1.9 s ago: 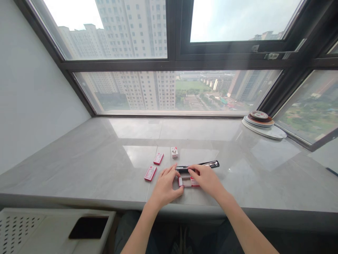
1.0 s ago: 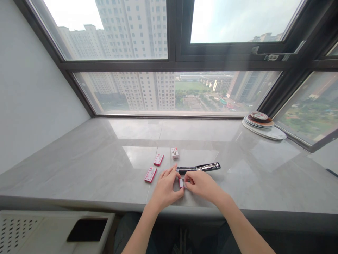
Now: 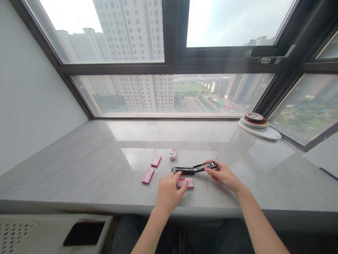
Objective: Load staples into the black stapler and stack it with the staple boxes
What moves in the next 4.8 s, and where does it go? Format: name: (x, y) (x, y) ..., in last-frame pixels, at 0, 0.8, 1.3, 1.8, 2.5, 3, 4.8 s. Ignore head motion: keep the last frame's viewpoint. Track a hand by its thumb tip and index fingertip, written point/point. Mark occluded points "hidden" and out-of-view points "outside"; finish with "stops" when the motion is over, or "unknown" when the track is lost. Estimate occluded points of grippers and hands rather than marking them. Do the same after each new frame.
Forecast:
black stapler: (194, 169) (182, 166) (183, 166) (189, 172) (146, 162) stops
pink staple box: (186, 183) (166, 179) (157, 173) hidden hidden hidden (141, 168)
pink staple box: (156, 161) (156, 161) (157, 160) hidden hidden hidden (138, 157)
small white patterned box: (172, 155) (172, 155) (172, 155) (173, 155) (141, 157) (141, 156) (144, 156)
left hand: (186, 181)/(184, 173) (170, 180)/(166, 181) (161, 173)/(157, 158) (176, 163)/(176, 154) (141, 165)/(144, 158) (140, 165)/(145, 157) (195, 199)/(201, 184)
right hand: (207, 168)/(205, 164) (181, 168)/(185, 166) (184, 168)/(186, 167) (187, 167)/(187, 166) (146, 164)/(145, 163) (147, 164)/(145, 164) (194, 165)/(194, 155)

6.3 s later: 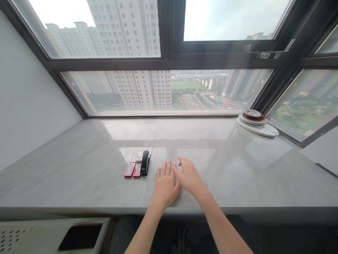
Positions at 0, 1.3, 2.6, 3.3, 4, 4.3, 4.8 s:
black stapler: (145, 163) (190, 162) stops
pink staple box: (137, 170) (137, 170) (185, 185) (189, 182) (181, 181) (186, 180) (190, 180)
left hand: (179, 179)/(179, 165) (182, 179)/(181, 166) (179, 198)/(183, 199) (185, 187)/(184, 180) (181, 185)/(182, 179) stops
right hand: (174, 169)/(176, 159) (201, 152)/(197, 152) (194, 186)/(190, 182) (195, 177)/(196, 183) (185, 184)/(186, 186) (186, 182)/(186, 183) (197, 177)/(198, 179)

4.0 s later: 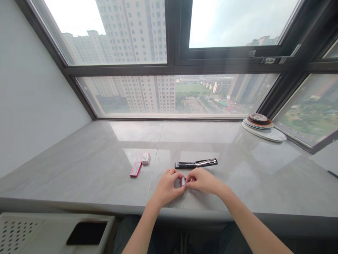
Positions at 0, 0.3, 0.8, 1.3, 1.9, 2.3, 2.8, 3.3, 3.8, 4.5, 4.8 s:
black stapler: (196, 164) (196, 164) (196, 164) (196, 164) (202, 168) (203, 170) (203, 170) (200, 171) (191, 166) (191, 173) (191, 173)
pink staple box: (185, 181) (189, 181) (193, 181) (192, 182) (193, 183) (193, 183) (193, 183) (193, 183) (193, 183) (185, 180) (187, 183)
left hand: (184, 186)/(186, 180) (184, 186)/(186, 180) (184, 186)/(185, 179) (185, 180)/(188, 178) (186, 174)/(184, 169) (187, 176)/(185, 171) (187, 176)/(185, 172) (186, 176)/(185, 171) (179, 172)/(183, 167) (188, 190)/(187, 174) (166, 172)/(163, 164)
right hand: (188, 185)/(190, 187) (189, 183)/(189, 184) (200, 178)/(201, 180) (198, 187)/(196, 180) (193, 174)/(191, 173) (191, 171)/(189, 171) (194, 176)/(192, 174) (209, 165)/(207, 162) (194, 168)/(195, 167) (194, 174)/(193, 173) (193, 174)/(194, 173)

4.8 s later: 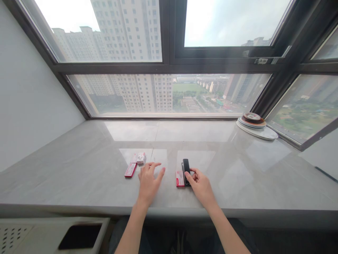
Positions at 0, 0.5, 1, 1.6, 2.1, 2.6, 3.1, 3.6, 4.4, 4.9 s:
black stapler: (186, 172) (186, 172) (187, 172) (186, 172) (187, 172) (187, 172) (187, 173) (193, 172) (240, 164) (240, 164)
pink staple box: (180, 179) (180, 179) (180, 179) (180, 179) (180, 179) (180, 179) (181, 186) (188, 185) (238, 175) (238, 175)
pink staple box: (130, 169) (157, 181) (181, 178) (180, 180) (180, 180) (180, 180) (181, 183) (188, 183) (238, 173) (238, 173)
pink staple box: (134, 158) (134, 158) (134, 158) (135, 167) (180, 176) (180, 175) (180, 176) (187, 175) (237, 167) (237, 167)
small white patterned box: (141, 158) (141, 158) (141, 158) (141, 158) (141, 158) (142, 157) (174, 163) (183, 163) (229, 155) (229, 155)
left hand: (162, 171)/(158, 163) (159, 188)/(158, 174) (185, 189)/(185, 172) (134, 173)/(136, 162) (180, 185)/(184, 168) (147, 158)/(146, 155) (173, 160)/(173, 162) (186, 163)/(182, 158) (230, 155)/(222, 153) (230, 154)/(222, 152)
right hand: (188, 173)/(189, 172) (188, 173)/(189, 173) (187, 174)/(189, 175) (188, 173)/(189, 174) (188, 173)/(188, 175) (186, 187)/(195, 168) (184, 189)/(185, 171) (193, 186)/(189, 176) (238, 177)/(237, 174) (239, 176)/(235, 171)

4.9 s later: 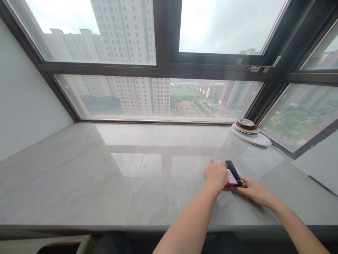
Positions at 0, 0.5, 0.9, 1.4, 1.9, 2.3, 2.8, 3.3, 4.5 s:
black stapler: (234, 174) (234, 175) (234, 175) (234, 175) (234, 175) (234, 175) (234, 175) (234, 175) (218, 175)
pink staple box: (231, 186) (227, 184) (227, 184) (227, 184) (227, 184) (227, 184) (227, 184) (227, 184) (211, 186)
pink staple box: (231, 184) (227, 181) (227, 181) (227, 181) (227, 181) (227, 181) (227, 181) (227, 181) (211, 182)
pink staple box: (231, 177) (228, 177) (228, 177) (228, 177) (228, 177) (228, 177) (228, 177) (228, 177) (212, 178)
small white patterned box: (223, 164) (219, 166) (219, 166) (219, 166) (219, 166) (219, 166) (219, 166) (219, 166) (206, 167)
left hand: (224, 163)/(215, 160) (182, 180)/(184, 174) (163, 191)/(164, 176) unknown
right hand: (232, 188)/(229, 181) (196, 192)/(195, 176) (177, 191)/(179, 174) (177, 190)/(179, 174) (175, 188)/(179, 174) unknown

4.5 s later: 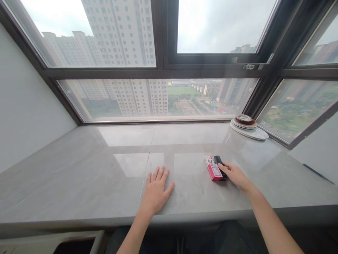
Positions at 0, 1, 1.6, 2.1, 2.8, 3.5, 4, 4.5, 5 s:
black stapler: (220, 167) (194, 174) (192, 174) (192, 175) (179, 177) (185, 175) stops
pink staple box: (215, 177) (160, 175) (160, 175) (167, 179) (179, 196) (177, 193) (180, 192) (176, 192) (170, 192)
pink staple box: (215, 174) (155, 169) (151, 166) stops
pink staple box: (215, 170) (154, 165) (138, 172) (133, 179) stops
small white patterned box: (209, 160) (168, 162) stops
left hand: (173, 184)/(171, 170) (159, 167)/(153, 161) (142, 171)/(139, 167) (169, 182)/(169, 174) (180, 200)/(180, 184) (170, 200)/(171, 189) stops
right hand: (219, 165)/(217, 166) (195, 172)/(193, 170) (194, 172)/(193, 169) (191, 177)/(194, 169) (178, 181)/(176, 172) (200, 178)/(198, 185) (188, 188)/(192, 195) (173, 177)/(173, 178) (172, 192)/(172, 194)

